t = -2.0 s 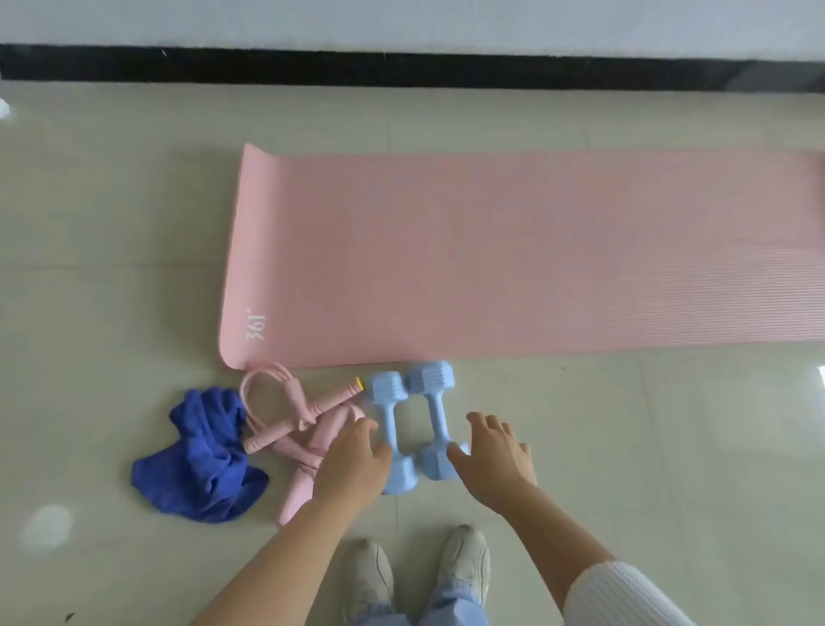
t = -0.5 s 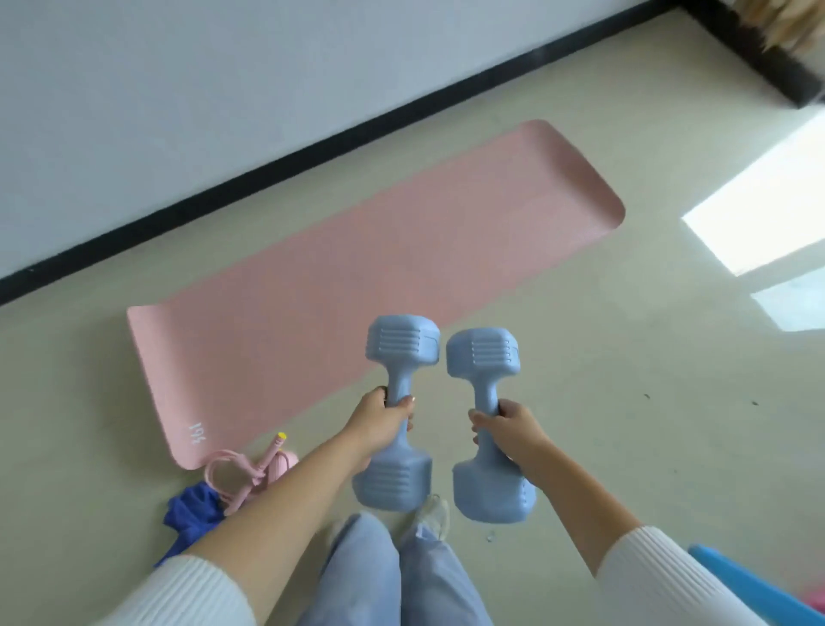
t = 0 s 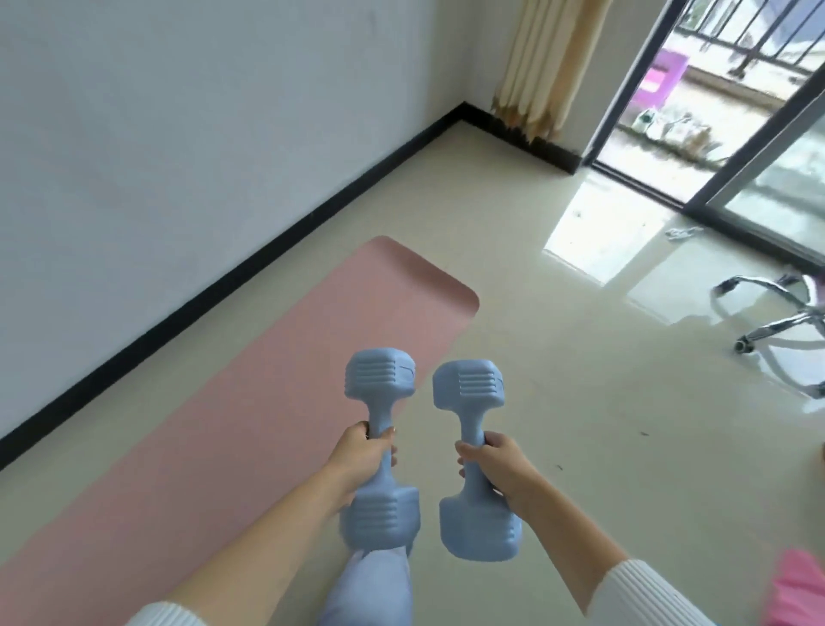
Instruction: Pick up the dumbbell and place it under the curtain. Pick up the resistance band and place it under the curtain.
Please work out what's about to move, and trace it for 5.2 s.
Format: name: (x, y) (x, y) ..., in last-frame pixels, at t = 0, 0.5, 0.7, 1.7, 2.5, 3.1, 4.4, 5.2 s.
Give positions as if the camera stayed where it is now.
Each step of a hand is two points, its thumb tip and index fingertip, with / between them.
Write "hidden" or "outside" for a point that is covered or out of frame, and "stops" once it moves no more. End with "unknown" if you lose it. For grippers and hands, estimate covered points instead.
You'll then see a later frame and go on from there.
light blue dumbbell: (380, 445) (504, 237) (549, 183) (575, 97) (529, 164) (527, 167) (532, 161) (532, 161)
light blue dumbbell: (473, 457) (576, 247) (614, 196) (602, 106) (546, 173) stops
left hand: (392, 428)/(393, 439) (515, 225)/(513, 236) (560, 173)/(557, 183) (581, 90)/(579, 96) (537, 159)/(533, 165) (535, 163)/(530, 168) (589, 81)/(574, 86) (551, 315)/(525, 334)
right hand: (459, 450)/(460, 455) (563, 239)/(563, 248) (603, 189)/(602, 197) (596, 100)/(595, 106) (543, 170)/(543, 172) (543, 168)/(543, 173) (599, 82)/(586, 84) (537, 268)/(502, 272)

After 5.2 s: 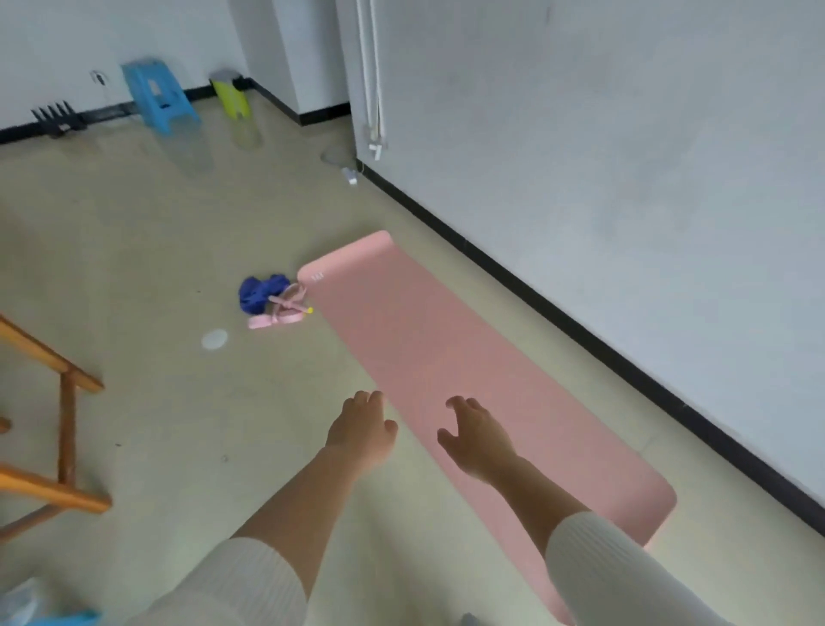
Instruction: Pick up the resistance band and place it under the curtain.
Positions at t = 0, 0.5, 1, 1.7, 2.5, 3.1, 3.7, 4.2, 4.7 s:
pink pedal resistance band: (284, 308) (284, 308) (284, 308) (284, 308) (267, 274) (263, 203) (364, 303) (563, 466) outside
left hand: (386, 415)/(380, 396) (281, 265)/(279, 259) (228, 226)/(227, 223) (254, 304)/(254, 304) (247, 279)/(252, 281) (244, 216)/(255, 216) (340, 304)/(337, 310) (527, 436)/(509, 438) outside
right hand: (441, 426)/(449, 399) (322, 263)/(330, 251) (265, 225)/(274, 222) (289, 295)/(296, 295) (284, 274)/(284, 274) (263, 205)/(268, 208) (344, 327)/(353, 329) (531, 537)/(545, 535) outside

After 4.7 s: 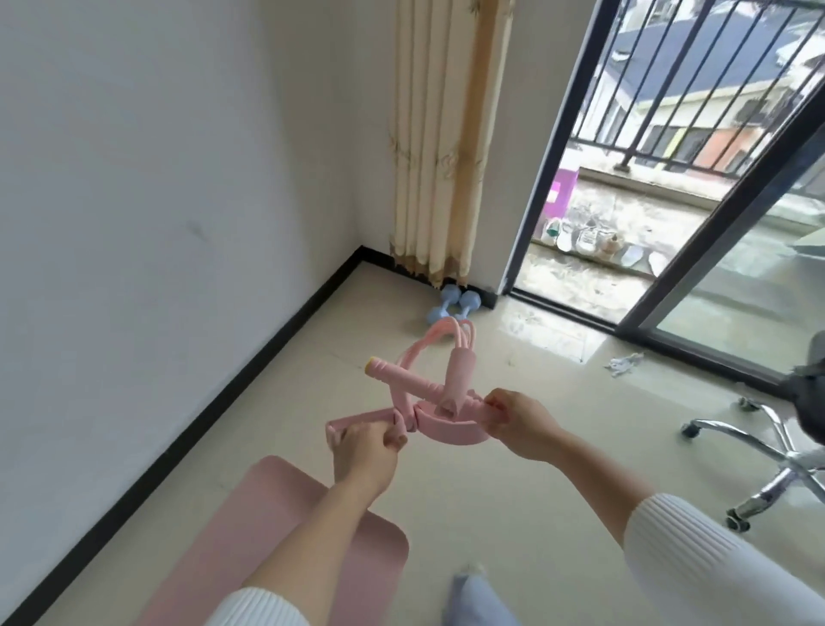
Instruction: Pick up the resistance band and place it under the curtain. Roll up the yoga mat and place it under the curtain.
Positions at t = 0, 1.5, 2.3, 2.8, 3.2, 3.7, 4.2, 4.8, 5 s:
pink pedal resistance band: (423, 391) (400, 284) (405, 295) stops
left hand: (398, 423)/(399, 442) (385, 285)/(385, 292) (386, 298)/(378, 285) (390, 291)/(387, 285) (388, 288)/(383, 281) (372, 259)/(367, 255) (356, 268)/(344, 266) (369, 415)/(346, 413) (345, 523)/(318, 517)
right hand: (489, 418)/(484, 411) (413, 292)/(411, 291) (414, 304)/(414, 299) (413, 305)/(411, 301) (408, 299)/(413, 294) (391, 265)/(395, 260) (382, 263)/(380, 256) (398, 393)/(384, 377) (380, 475)/(366, 451)

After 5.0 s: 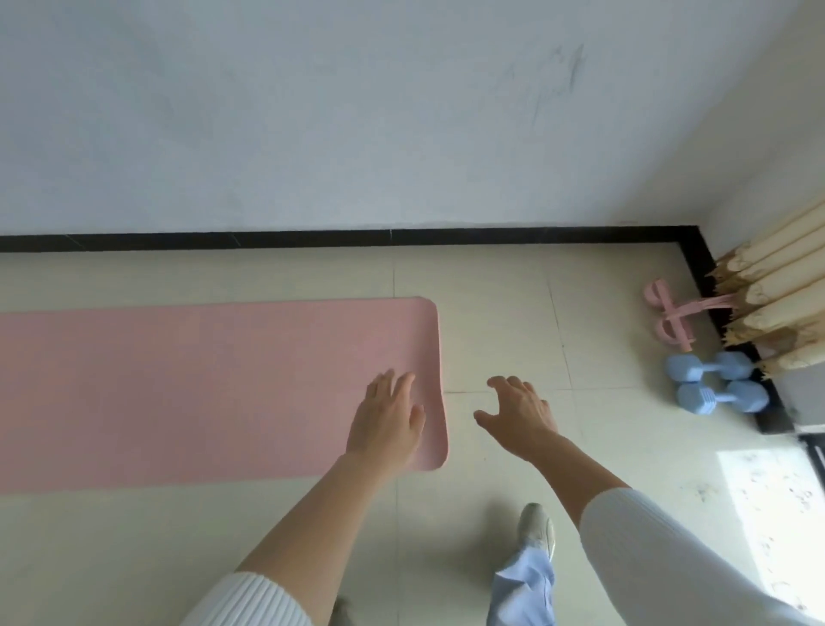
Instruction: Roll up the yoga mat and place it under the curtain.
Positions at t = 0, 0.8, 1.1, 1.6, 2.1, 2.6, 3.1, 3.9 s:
pink yoga mat: (213, 394) (213, 394) (213, 394) (213, 394) (325, 395) (341, 393) (353, 396) (319, 396)
left hand: (415, 398)/(407, 369) (323, 401)/(326, 384) (340, 409)/(343, 392) (362, 406)/(365, 384) (364, 406)/(371, 377) (387, 380)/(386, 363) (384, 377)/(380, 378) (344, 373)/(346, 356)
right hand: (476, 406)/(488, 377) (363, 425)/(382, 414) (369, 422)/(385, 414) (419, 404)/(445, 395) (396, 387)/(405, 388) (388, 402)/(404, 387) (371, 415)/(374, 390) (343, 401)/(350, 393)

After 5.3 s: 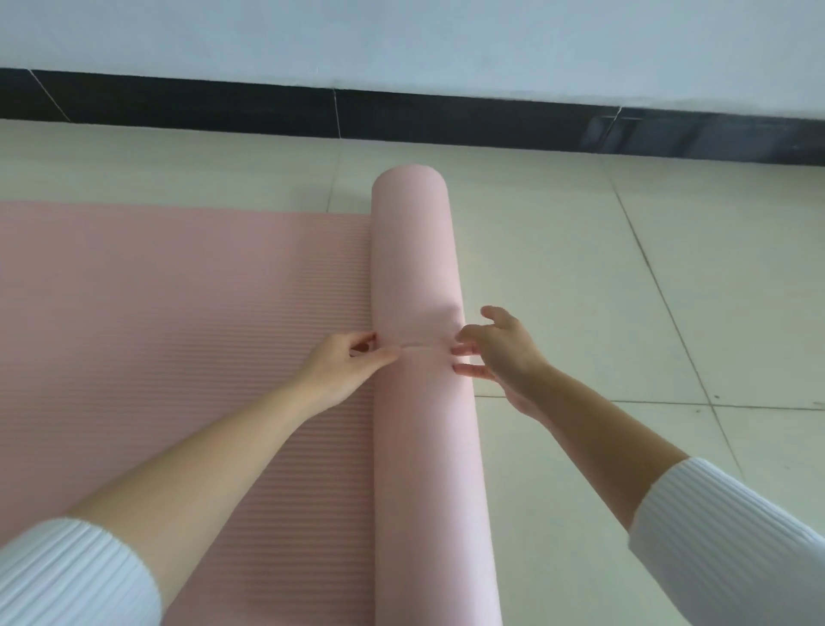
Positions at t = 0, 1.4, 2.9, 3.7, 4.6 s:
pink yoga mat: (419, 368) (199, 376) (605, 394) (575, 385) (455, 374)
left hand: (400, 349)/(404, 342) (81, 343)/(93, 325) (610, 399)/(596, 341) (574, 362)/(552, 317) (409, 356)/(421, 334)
right hand: (459, 340)/(461, 317) (126, 330)/(230, 315) (650, 366)/(639, 354) (666, 382)/(642, 349) (473, 360)/(507, 326)

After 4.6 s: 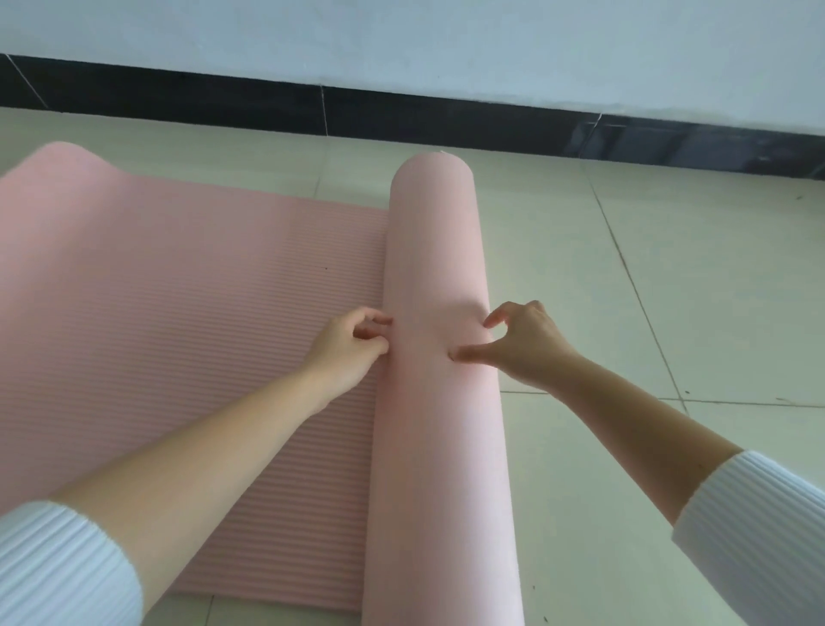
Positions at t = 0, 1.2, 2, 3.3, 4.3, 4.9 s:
pink yoga mat: (436, 368) (224, 344) (61, 331) outside outside hidden
left hand: (388, 347)/(400, 324) (167, 312)/(204, 289) (39, 306)/(14, 286) outside outside unknown
right hand: (450, 350)/(485, 318) (269, 300)/(268, 296) (123, 286)/(119, 252) (46, 274)/(31, 321) outside unknown

